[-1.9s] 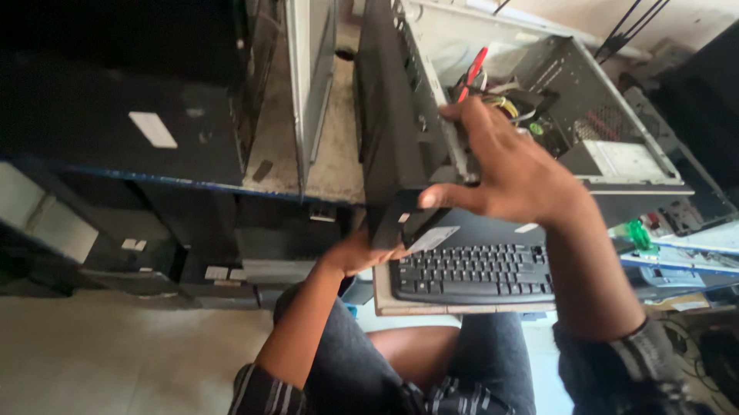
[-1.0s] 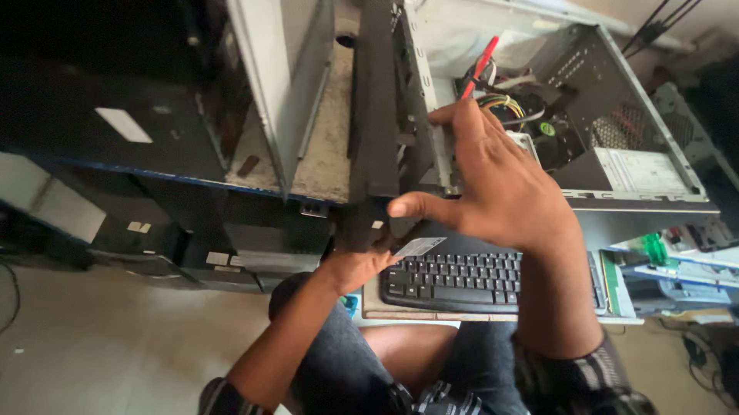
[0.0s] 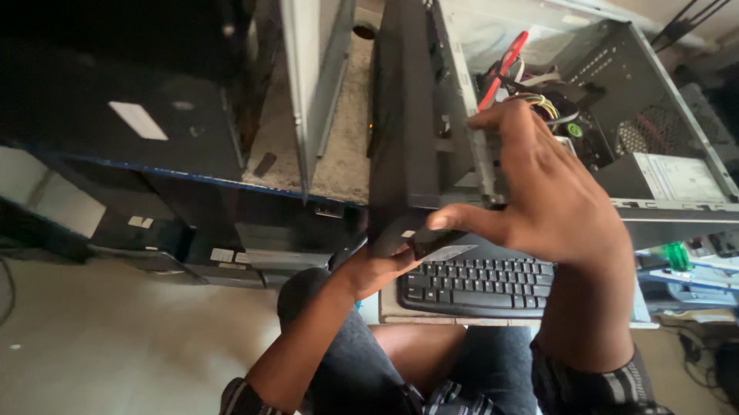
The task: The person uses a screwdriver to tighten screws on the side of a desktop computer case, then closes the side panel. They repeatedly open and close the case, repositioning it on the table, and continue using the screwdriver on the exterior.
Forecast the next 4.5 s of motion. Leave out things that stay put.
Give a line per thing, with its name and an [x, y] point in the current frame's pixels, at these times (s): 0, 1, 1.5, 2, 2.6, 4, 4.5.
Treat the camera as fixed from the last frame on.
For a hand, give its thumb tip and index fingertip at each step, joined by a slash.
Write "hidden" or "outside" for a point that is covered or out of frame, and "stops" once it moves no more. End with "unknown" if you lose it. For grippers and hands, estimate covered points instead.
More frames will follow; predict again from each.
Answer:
black computer front bezel: [403, 133] [409, 126] [418, 134] [407, 116] [397, 118] [384, 119] [427, 119]
black desktop computer case: [577, 144] [651, 166] [609, 174] [654, 174] [620, 163] [623, 156] [623, 151]
left hand: [412, 257]/[425, 239] [370, 240]/[365, 216] [379, 242]/[397, 238] [390, 153]/[370, 123] [385, 73]/[402, 98] [353, 63]/[374, 52] [385, 188]/[405, 131]
right hand: [437, 230]/[487, 118] [453, 222]/[494, 132] [460, 230]/[485, 130] [480, 258]/[542, 171] [637, 166]/[628, 212] [653, 172]/[633, 222] [655, 171]/[623, 222]

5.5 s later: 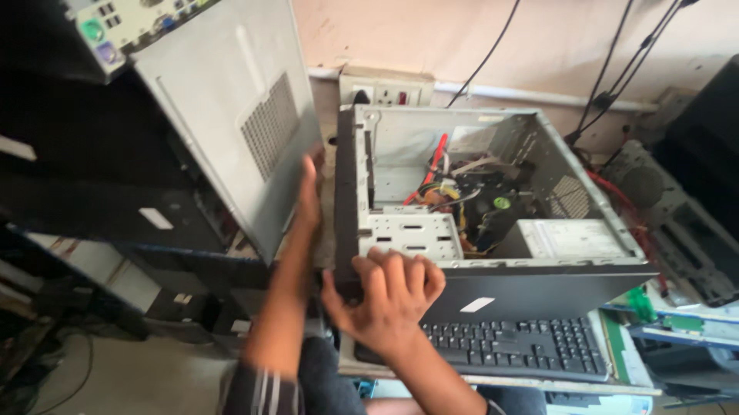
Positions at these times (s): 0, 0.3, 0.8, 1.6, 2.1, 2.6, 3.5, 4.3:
black desktop computer case: [473, 213] [467, 216] [474, 206] [466, 221] [482, 242] stops
vented metal side panel: [245, 127] [245, 127] [245, 127] [245, 127] [245, 127] [331, 62] [488, 195] [492, 194]
left hand: [303, 163]/[324, 151] [334, 111]/[360, 126] [291, 121]/[312, 101] [349, 319]/[335, 280] [296, 289]/[259, 266] [281, 193]/[285, 162] [532, 290]/[538, 253] [523, 289]/[550, 262]
right hand: [331, 270]/[360, 261] [330, 268]/[354, 260] [326, 264]/[356, 254] [540, 305]/[601, 274] [561, 306]/[643, 289] [708, 312]/[701, 237] [582, 184]/[591, 181] [592, 188]/[591, 185]

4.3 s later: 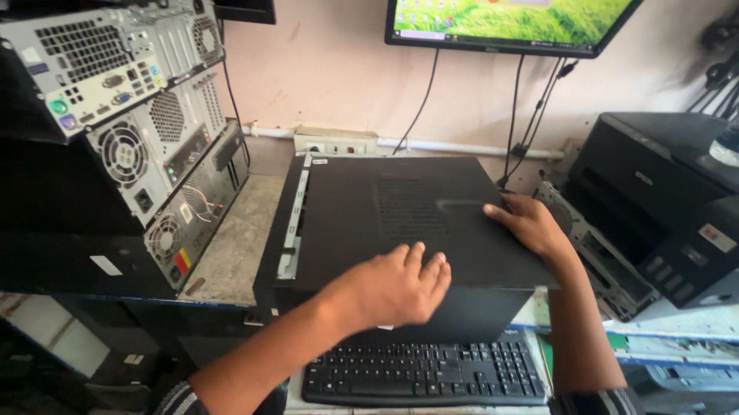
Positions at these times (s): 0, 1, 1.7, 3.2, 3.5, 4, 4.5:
left hand: [422, 285]/[439, 261] [345, 246]/[341, 217] [312, 200]/[301, 162] [328, 210]/[314, 177] [323, 210]/[324, 180] [321, 211]/[326, 190] [313, 208]/[303, 164]
right hand: [489, 210]/[494, 209] [465, 206]/[481, 206] [468, 199]/[480, 177] [453, 202]/[485, 182] [407, 258]/[388, 227] [493, 158]/[491, 148] [514, 182]/[492, 174]

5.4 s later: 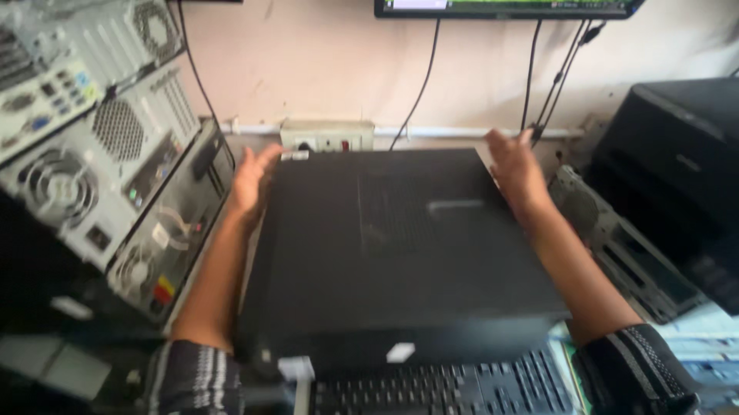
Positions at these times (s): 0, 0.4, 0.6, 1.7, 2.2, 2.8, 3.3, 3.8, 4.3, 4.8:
black computer front bezel: [260, 248] [260, 254] [275, 239] [262, 227] hidden hidden hidden hidden hidden hidden
black desktop computer case: [393, 265] [395, 278] [397, 266] [368, 283] [328, 261] [367, 252] [361, 247] stops
vented metal side panel: [395, 225] [399, 245] [403, 228] [369, 253] [326, 228] [386, 219] stops
green-handled screwdriver: [577, 309] [577, 309] [577, 309] [577, 309] [577, 309] [577, 309] [603, 316] [693, 375] [648, 399] [624, 377]
left hand: [245, 150]/[281, 149] [276, 160]/[283, 161] [268, 180]/[275, 176] [321, 176]/[292, 162] [307, 204]/[290, 197] [385, 308]/[375, 294] outside [597, 393]/[596, 395] [599, 353]/[595, 355] [588, 346]/[588, 335]
right hand: [526, 132]/[488, 133] [511, 135]/[473, 135] [555, 163]/[519, 155] [510, 118]/[481, 120] [565, 302]/[554, 265] [509, 375]/[544, 329] [622, 339]/[637, 322] outside/[723, 392] outside/[696, 410] [678, 406]/[675, 394]

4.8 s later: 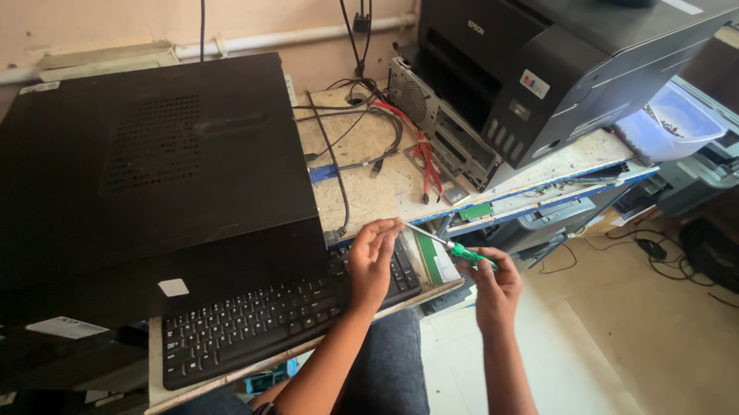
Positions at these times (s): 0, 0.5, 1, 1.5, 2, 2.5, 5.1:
vented metal side panel: [150, 156] [150, 156] [150, 156] [150, 156] [150, 156] [150, 156] [125, 186]
green-handled screwdriver: [457, 250] [465, 250] [462, 247] [484, 271] [479, 279] [470, 259] [349, 62]
left hand: [393, 234]/[393, 225] [424, 284]/[426, 272] [424, 269]/[424, 269] [384, 268]/[374, 249] [384, 277]/[376, 259] [398, 277]/[390, 257] [102, 292]/[76, 275]
right hand: [483, 261]/[483, 252] [485, 262]/[487, 254] [485, 257]/[487, 249] [522, 292]/[532, 275] [515, 297]/[527, 282] [485, 265]/[507, 239] [366, 46]/[387, 31]

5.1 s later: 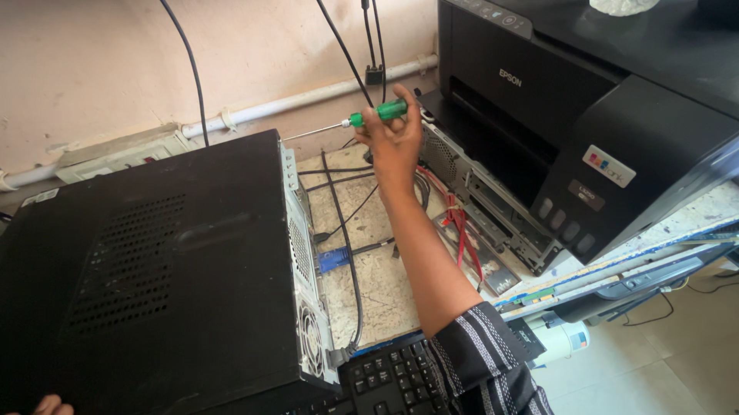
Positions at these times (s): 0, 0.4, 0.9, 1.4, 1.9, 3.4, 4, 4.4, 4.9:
black desktop computer case: [167, 294] [161, 299] [161, 299] [161, 301] [162, 304] [183, 284] stops
vented metal side panel: [133, 277] [129, 277] [130, 276] [134, 277] [136, 277] [166, 248] stops
green-handled screwdriver: [358, 119] [355, 118] [355, 120] [356, 122] [355, 124] [469, 223] [572, 365] [588, 370] [589, 372]
left hand: [100, 408]/[79, 386] [93, 410]/[72, 385] outside/[85, 390] outside/[74, 395] outside/[69, 403] outside [468, 371]/[469, 369] [465, 372]/[465, 368] [471, 373]/[471, 352]
right hand: [368, 112]/[393, 88] [391, 108]/[397, 86] [387, 109]/[398, 88] [390, 107]/[396, 91] [393, 108]/[398, 87] [510, 232]/[543, 195] [622, 382]/[645, 355] [644, 391]/[668, 362] [647, 393]/[669, 365]

